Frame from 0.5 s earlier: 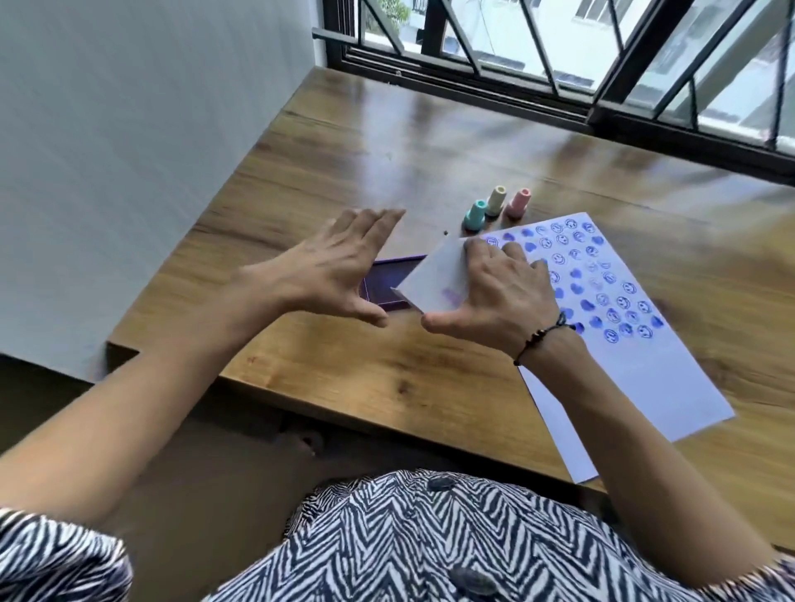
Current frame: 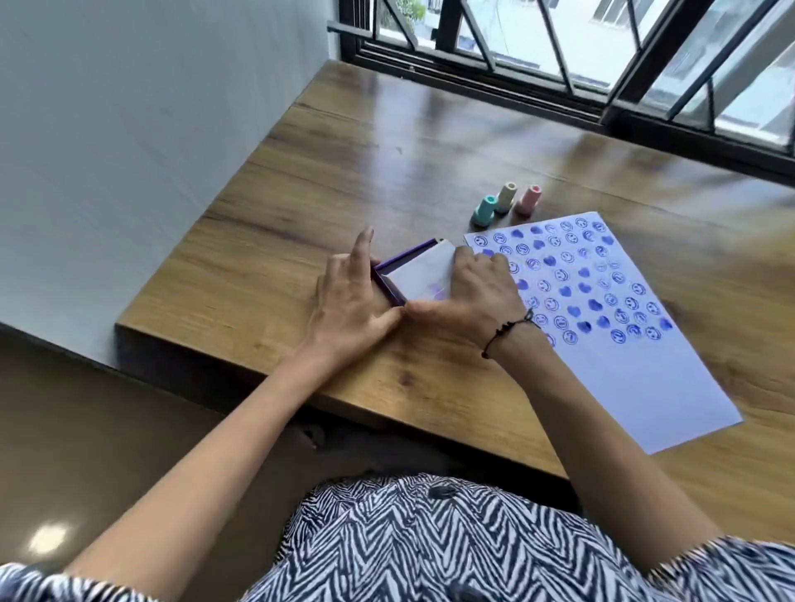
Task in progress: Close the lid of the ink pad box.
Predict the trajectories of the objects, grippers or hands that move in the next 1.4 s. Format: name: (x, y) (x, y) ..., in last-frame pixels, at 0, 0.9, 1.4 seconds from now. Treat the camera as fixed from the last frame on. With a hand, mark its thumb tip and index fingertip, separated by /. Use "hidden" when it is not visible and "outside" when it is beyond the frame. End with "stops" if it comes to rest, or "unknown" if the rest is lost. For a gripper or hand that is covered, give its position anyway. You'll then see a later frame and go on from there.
right hand: (402, 300)/(455, 264) (402, 296)/(451, 259) (392, 292)/(440, 256)

